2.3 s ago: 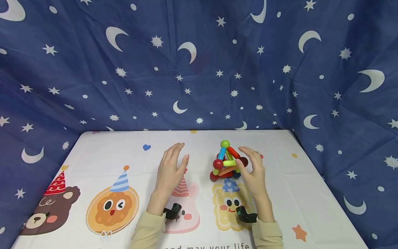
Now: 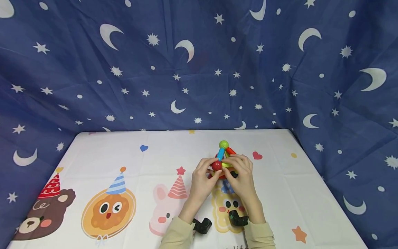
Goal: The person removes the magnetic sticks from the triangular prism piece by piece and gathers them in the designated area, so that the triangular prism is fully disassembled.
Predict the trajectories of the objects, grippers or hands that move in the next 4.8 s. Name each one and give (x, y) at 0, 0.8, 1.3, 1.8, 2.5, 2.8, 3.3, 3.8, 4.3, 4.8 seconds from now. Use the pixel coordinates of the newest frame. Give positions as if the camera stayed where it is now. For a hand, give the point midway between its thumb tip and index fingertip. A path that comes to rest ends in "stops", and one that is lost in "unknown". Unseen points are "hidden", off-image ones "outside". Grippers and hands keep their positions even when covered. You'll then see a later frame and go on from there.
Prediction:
red magnetic ball: (216, 165) (217, 165) (217, 166) (216, 165) (214, 165) (205, 172) (200, 169) (188, 153) (184, 137) (185, 137)
left hand: (219, 165) (220, 165) (219, 165) (219, 165) (215, 165) (214, 165) (202, 162) (192, 150) (185, 137) (186, 137)

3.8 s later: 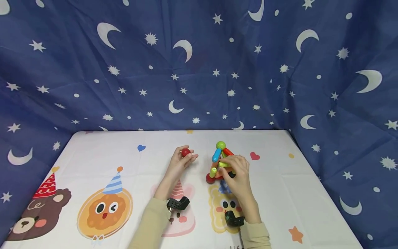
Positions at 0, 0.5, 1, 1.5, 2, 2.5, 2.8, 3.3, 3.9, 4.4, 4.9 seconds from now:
red magnetic ball: (185, 153) (182, 137) (183, 137) (182, 138) (183, 138) (192, 142) stops
left hand: (190, 150) (183, 137) (184, 137) (183, 137) (182, 136) (180, 134) (185, 138) (212, 153) (231, 164) (233, 165) (235, 165)
right hand: (220, 165) (224, 164) (224, 163) (224, 163) (227, 163) (230, 162) (231, 162) (235, 162) stops

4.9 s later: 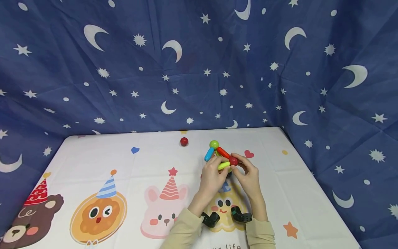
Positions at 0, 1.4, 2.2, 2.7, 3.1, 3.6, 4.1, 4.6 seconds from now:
short lime-green magnetic stick: (224, 165) (181, 150) (177, 151) stops
left hand: (228, 163) (185, 149) (180, 150) (180, 151) (179, 151) (177, 149) (176, 144) (191, 146)
right hand: (231, 160) (231, 161) (231, 161) (230, 161) (231, 161) (231, 160) (232, 157) (225, 149)

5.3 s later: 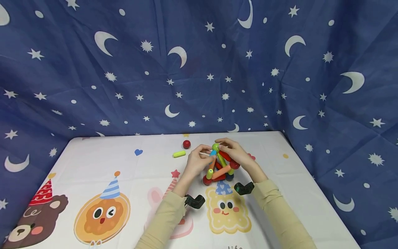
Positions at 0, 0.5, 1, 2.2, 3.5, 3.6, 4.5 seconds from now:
short blue magnetic stick: (213, 154) (211, 155) (208, 154) (183, 157) (179, 158) stops
left hand: (213, 153) (214, 153) (214, 152) (181, 157) (173, 158) (173, 158) (197, 165)
right hand: (216, 144) (215, 146) (214, 145) (222, 148) (233, 161) stops

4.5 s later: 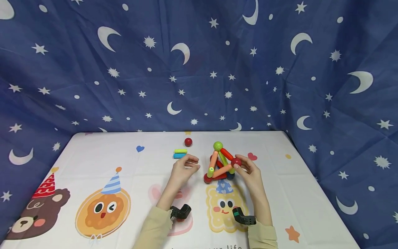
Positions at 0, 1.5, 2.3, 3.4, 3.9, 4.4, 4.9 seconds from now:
short lime-green magnetic stick: (211, 172) (209, 170) (206, 170) (204, 170) (200, 167) (194, 162) (180, 159)
left hand: (198, 163) (210, 171) (208, 171) (206, 170) (203, 168) (196, 164) (181, 160)

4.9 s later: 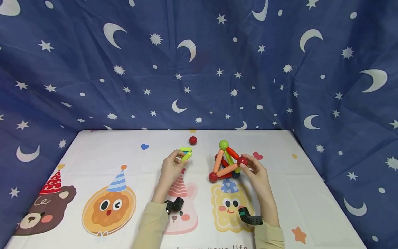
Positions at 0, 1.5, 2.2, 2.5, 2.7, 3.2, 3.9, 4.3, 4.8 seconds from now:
left hand: (186, 159) (179, 159) (179, 158) (182, 156) (186, 156) (203, 158) (237, 165) (243, 163) (244, 162)
right hand: (240, 158) (240, 159) (240, 159) (240, 160) (240, 160) (240, 162) (240, 163) stops

